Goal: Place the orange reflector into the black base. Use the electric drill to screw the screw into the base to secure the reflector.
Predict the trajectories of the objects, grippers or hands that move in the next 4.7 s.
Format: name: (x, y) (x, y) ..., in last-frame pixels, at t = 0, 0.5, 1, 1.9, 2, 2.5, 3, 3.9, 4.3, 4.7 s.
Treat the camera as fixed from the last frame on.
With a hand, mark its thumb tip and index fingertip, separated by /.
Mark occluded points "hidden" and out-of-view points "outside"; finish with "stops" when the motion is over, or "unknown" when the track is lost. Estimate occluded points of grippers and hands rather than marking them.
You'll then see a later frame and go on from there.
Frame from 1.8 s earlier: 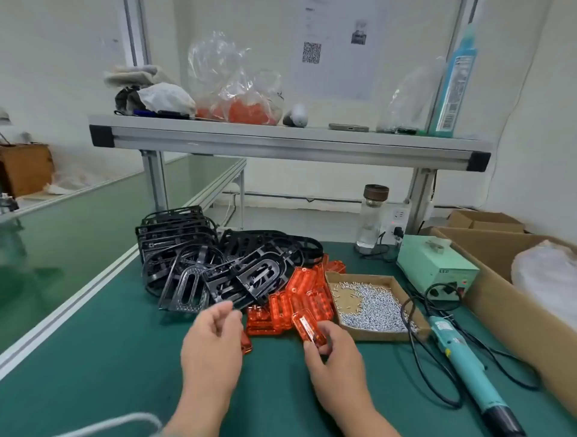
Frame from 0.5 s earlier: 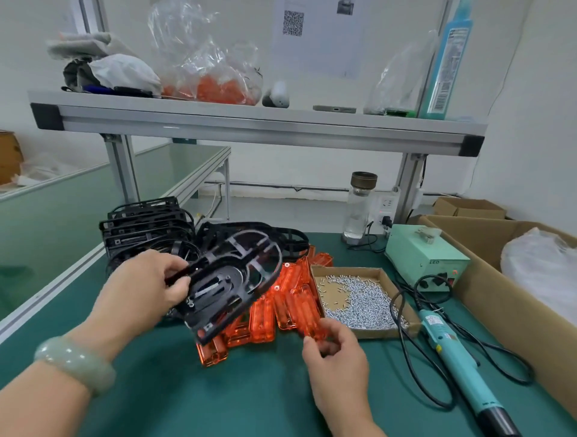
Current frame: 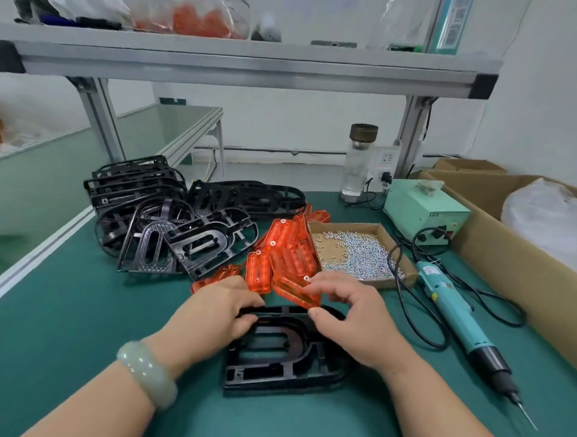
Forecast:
black plastic base: (285, 350) (283, 348) (285, 349) (290, 347) (291, 347) (288, 345) (292, 343) (312, 340) stops
orange reflector: (296, 290) (272, 305) (265, 301) (276, 337) (275, 336) (271, 339) (273, 339) (274, 338) (287, 339) (291, 337)
teal electric screwdriver: (462, 323) (462, 323) (462, 323) (462, 323) (462, 323) (462, 323) (462, 323) (475, 272) (418, 239) (415, 231)
left hand: (259, 311)/(269, 296) (258, 302)/(268, 284) (247, 307)/(256, 284) (295, 327)/(300, 309) (291, 323)/(294, 313) (269, 328)/(273, 326) (268, 330)/(272, 329) (272, 327)/(276, 327) (284, 329)/(289, 327) (329, 246)/(332, 242)
right hand: (309, 311)/(300, 293) (290, 347)/(300, 270) (294, 388)/(296, 292) (294, 381)/(298, 294) (294, 381)/(299, 293) (298, 390)/(296, 296) (311, 326)/(315, 276) (448, 262)/(447, 270) (421, 218)/(394, 207) (411, 226)/(397, 210)

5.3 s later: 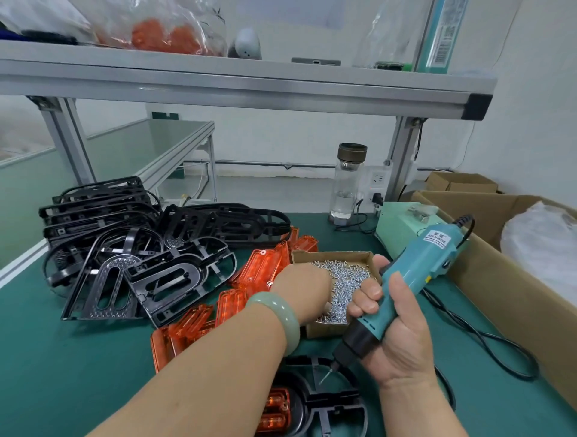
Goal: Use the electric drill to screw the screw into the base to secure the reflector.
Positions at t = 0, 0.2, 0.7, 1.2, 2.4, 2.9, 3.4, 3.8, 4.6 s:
teal electric screwdriver: (401, 288) (400, 291) (396, 295) (408, 301) (387, 323) (392, 321) (393, 332) (408, 327) (389, 304)
small silver screw: hidden hidden hidden hidden (278, 334) (283, 336) (289, 334) (283, 341) (297, 382)
left hand: (327, 296)/(326, 297) (331, 285)/(338, 285) (318, 261)/(316, 274) (211, 314)/(208, 295) (261, 345)/(274, 338) (269, 340)/(278, 337) (275, 345)/(281, 340) (258, 372)/(262, 368) (279, 395)/(288, 386)
right hand: (389, 273)/(374, 258) (389, 273)/(375, 259) (400, 271)/(361, 259) (406, 263)/(394, 265) (385, 286)/(380, 282) (388, 287)/(384, 281) (406, 305)/(391, 276) (412, 284)/(397, 275) (358, 274)/(354, 275)

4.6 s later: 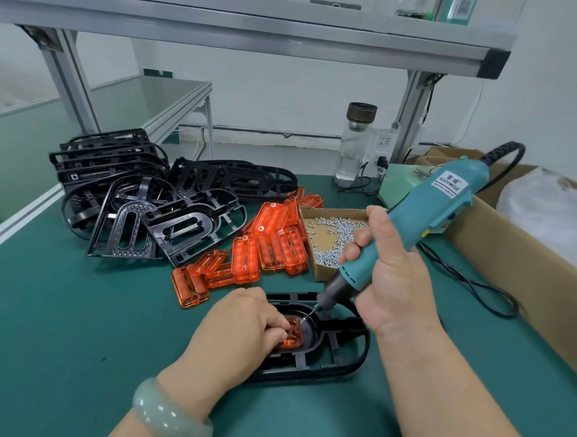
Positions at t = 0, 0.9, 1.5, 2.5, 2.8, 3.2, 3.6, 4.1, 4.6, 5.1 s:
teal electric screwdriver: (406, 227) (351, 213) (366, 218) (416, 215) (427, 241) (430, 236) (421, 234) (416, 240) (395, 252) (398, 254)
left hand: (292, 321)/(300, 315) (293, 323)/(301, 315) (292, 322)/(300, 315) (297, 315)/(304, 312) (304, 296)/(300, 302) (328, 236)/(326, 242) (333, 246)/(333, 249) (297, 205)/(303, 204) (272, 272)/(274, 259) (286, 275)/(291, 267)
right hand: (374, 210)/(368, 214) (321, 221)/(300, 208) (312, 236)/(320, 229) (375, 204)/(369, 195) (418, 217)/(411, 212) (416, 217)/(408, 213) (404, 215)/(394, 211) (405, 216)/(396, 212) (392, 224)/(385, 224) (401, 225)/(392, 225)

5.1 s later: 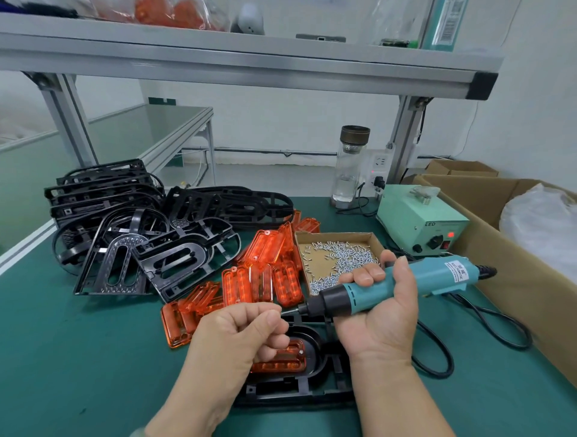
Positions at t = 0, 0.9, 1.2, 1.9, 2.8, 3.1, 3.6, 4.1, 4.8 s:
teal electric screwdriver: (395, 287) (391, 281) (391, 283) (394, 281) (383, 270) (384, 267) (376, 262) (320, 244) (300, 244)
small silver screw: (282, 314) (284, 314) (282, 316) (278, 318) (284, 351) (284, 353) (281, 355) (278, 360) (278, 358)
left hand: (276, 314)/(281, 304) (275, 314)/(281, 325) (279, 323)/(280, 310) (249, 333)/(254, 326) (290, 365)/(283, 334) (288, 366)/(283, 335) (289, 366)/(283, 336) (289, 369)/(282, 342) (290, 369)/(280, 351)
right hand: (397, 256)/(387, 255) (386, 253)/(381, 251) (390, 251)/(381, 251) (393, 252)/(382, 250) (350, 249)/(346, 249) (351, 253)/(346, 250) (332, 257)/(329, 250) (267, 271)/(267, 254) (251, 273)/(252, 252)

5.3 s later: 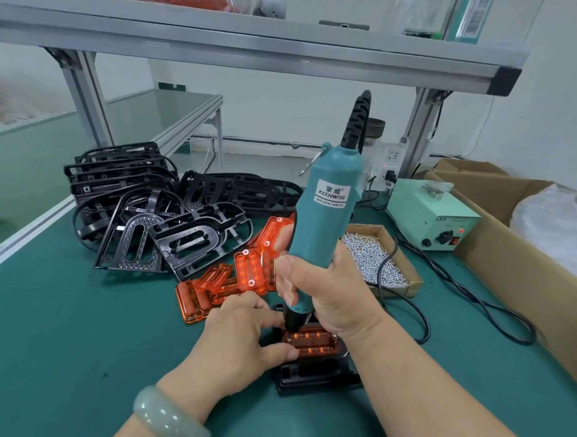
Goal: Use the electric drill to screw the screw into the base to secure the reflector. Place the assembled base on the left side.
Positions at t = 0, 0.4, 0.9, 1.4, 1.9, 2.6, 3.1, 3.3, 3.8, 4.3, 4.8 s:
black plastic base: (323, 349) (323, 349) (323, 349) (323, 349) (323, 349) (275, 344) (100, 324) (52, 319) (29, 300) (13, 297) (13, 297)
orange reflector: (311, 341) (311, 341) (311, 341) (311, 341) (311, 341) (253, 341) (86, 318) (34, 314) (24, 291) (14, 292) (1, 293)
teal electric screwdriver: (320, 232) (314, 231) (345, 230) (370, 212) (445, 263) (429, 267) (408, 267) (403, 267) (396, 265) (394, 266) (385, 266)
left hand: (300, 347)/(272, 332) (301, 349)/(281, 347) (301, 348)/(292, 331) (299, 347)/(295, 328) (312, 293)/(314, 277) (268, 295)/(278, 287) (118, 281)/(138, 264) (59, 284)/(85, 270) (22, 276)/(54, 259) (102, 224)/(111, 209) (173, 229)/(178, 208)
right hand: (272, 261)/(274, 245) (270, 261)/(267, 243) (295, 252)/(290, 238) (314, 240)/(305, 221) (430, 245)/(433, 238) (432, 249)/(418, 235) (402, 244)/(397, 238) (394, 248)/(391, 241) (384, 247)/(381, 241) (381, 246)/(379, 241) (377, 245)/(371, 238)

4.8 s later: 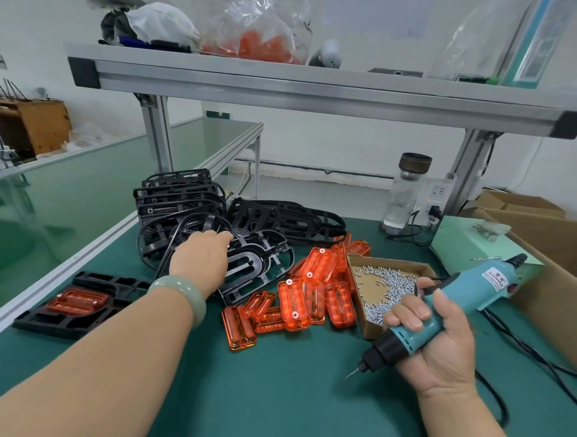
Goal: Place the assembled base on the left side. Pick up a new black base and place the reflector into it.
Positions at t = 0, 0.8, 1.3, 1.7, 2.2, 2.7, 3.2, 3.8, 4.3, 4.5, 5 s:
teal electric screwdriver: (439, 314) (446, 313) (457, 317) (461, 319) (457, 316) (453, 317) (447, 316) stops
black plastic base: (250, 264) (288, 293) (303, 365) (320, 398) (323, 402) stops
orange reflector: (294, 304) (294, 304) (294, 304) (294, 304) (294, 304) (293, 291) (306, 288) (322, 301) (321, 308) (318, 308) (332, 315)
left hand: (222, 253)/(228, 233) (245, 269)/(255, 248) (275, 319)/(290, 300) (289, 344)/(305, 322) (292, 324)/(300, 309) (302, 296)/(284, 278) (310, 301)/(316, 266) (328, 317)/(333, 277) (328, 324)/(322, 272) (327, 324)/(304, 279) (339, 342)/(321, 289)
right hand: (429, 289)/(424, 281) (435, 288)/(427, 283) (465, 299)/(442, 282) (476, 302)/(449, 283) (463, 293)/(445, 283) (448, 292)/(436, 283) (440, 290)/(433, 283) (452, 294)/(431, 283) (443, 292)/(431, 285) stops

